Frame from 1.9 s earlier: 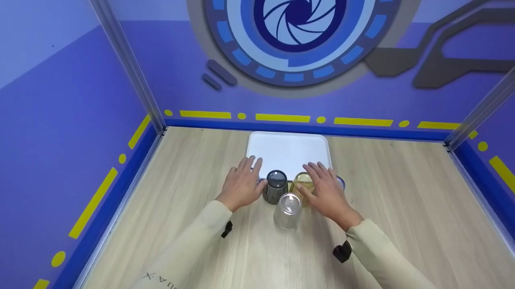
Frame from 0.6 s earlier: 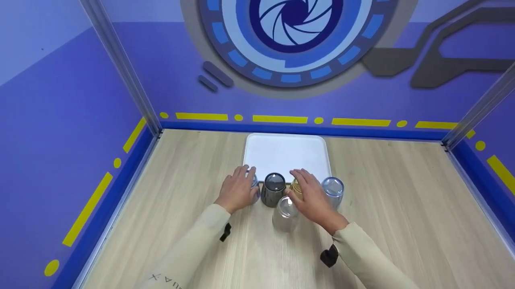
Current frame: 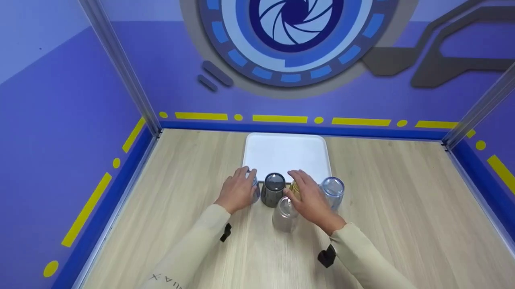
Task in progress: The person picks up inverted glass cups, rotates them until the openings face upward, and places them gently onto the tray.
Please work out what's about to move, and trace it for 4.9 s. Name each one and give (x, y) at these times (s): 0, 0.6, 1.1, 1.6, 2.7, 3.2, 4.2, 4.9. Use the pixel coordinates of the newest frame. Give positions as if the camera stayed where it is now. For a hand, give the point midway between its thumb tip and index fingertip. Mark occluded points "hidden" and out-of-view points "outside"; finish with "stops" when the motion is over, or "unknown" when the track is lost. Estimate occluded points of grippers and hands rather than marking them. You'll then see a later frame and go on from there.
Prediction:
light blue glass cup: (254, 188) (253, 189) (249, 189) (246, 183) (244, 175) (248, 176) (259, 176) (268, 175)
left hand: (259, 181) (258, 182) (253, 179) (247, 174) (238, 166) (240, 166) (249, 165) (257, 165)
right hand: (289, 184) (287, 184) (286, 185) (287, 185) (280, 185) (277, 182) (278, 178) (283, 173)

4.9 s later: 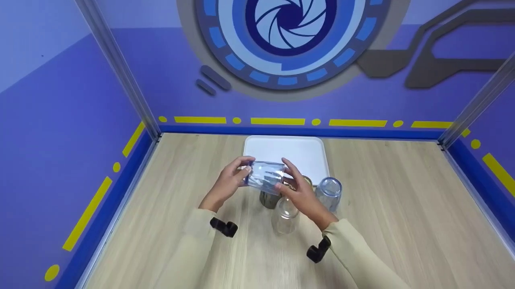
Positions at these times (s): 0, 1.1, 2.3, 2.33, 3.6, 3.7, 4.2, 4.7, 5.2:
light blue glass cup: (266, 176) (273, 173) (284, 168) (284, 168) (297, 161) (298, 161) (300, 161) (304, 160) (308, 158)
left hand: (255, 167) (262, 165) (265, 165) (265, 166) (273, 180) (274, 181) (280, 186) (283, 188) (289, 192)
right hand: (281, 174) (288, 171) (301, 165) (301, 165) (313, 160) (314, 159) (316, 159) (318, 158) (320, 157)

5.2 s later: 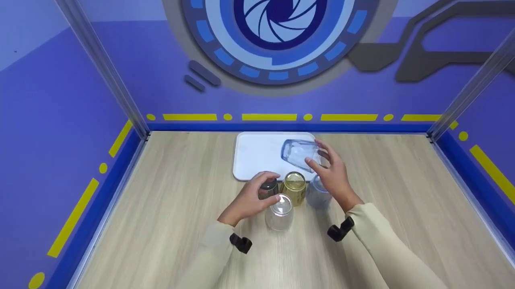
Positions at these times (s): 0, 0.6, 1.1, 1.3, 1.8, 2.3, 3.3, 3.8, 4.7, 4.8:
light blue glass cup: (300, 154) (301, 153) (306, 152) (307, 153) (310, 153) (309, 155) (312, 157) (313, 158) (313, 163) (312, 163)
left hand: (282, 189) (286, 193) (289, 195) (290, 197) (293, 200) (292, 202) (292, 206) stops

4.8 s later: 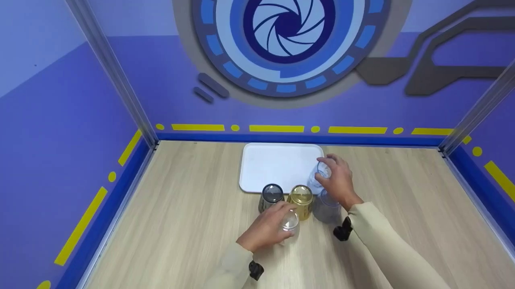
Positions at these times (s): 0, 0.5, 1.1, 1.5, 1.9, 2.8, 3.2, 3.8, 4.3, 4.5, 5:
clear colorless glass cup: (289, 226) (289, 226) (289, 226) (290, 225) (291, 226) (294, 228) (296, 227) (298, 223) (297, 218) (296, 216) (295, 211)
left hand: (298, 222) (299, 222) (299, 222) (299, 222) (299, 222) (302, 221) (303, 218) (304, 215) (302, 210) (300, 208) (297, 203)
right hand: (319, 170) (316, 171) (316, 172) (316, 171) (318, 171) (321, 173) (325, 180) stops

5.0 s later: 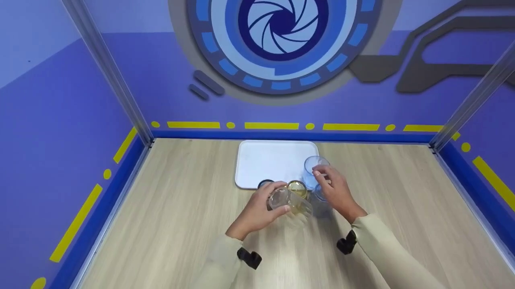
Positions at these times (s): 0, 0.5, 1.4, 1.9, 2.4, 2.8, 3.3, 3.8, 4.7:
clear colorless glass cup: (290, 204) (290, 200) (288, 192) (289, 187) (292, 185) (294, 184) (299, 179) (305, 169) (308, 163)
left hand: (292, 197) (288, 192) (280, 183) (278, 181) (280, 180) (281, 179) (278, 180) (280, 184) (279, 187)
right hand: (317, 174) (317, 179) (307, 182) (309, 179) (308, 177) (308, 175) (314, 169) (322, 162) (325, 158)

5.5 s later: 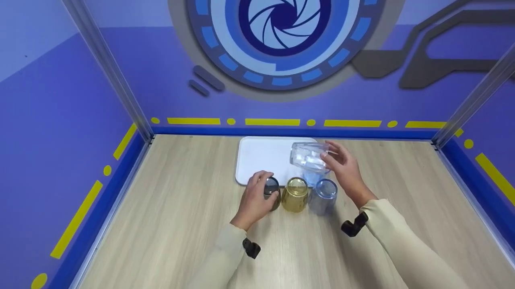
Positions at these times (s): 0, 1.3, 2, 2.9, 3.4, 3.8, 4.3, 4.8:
clear colorless glass cup: (310, 157) (312, 149) (316, 148) (319, 142) stops
right hand: (326, 151) (327, 145) (330, 142) (332, 138) (328, 136) (325, 136) stops

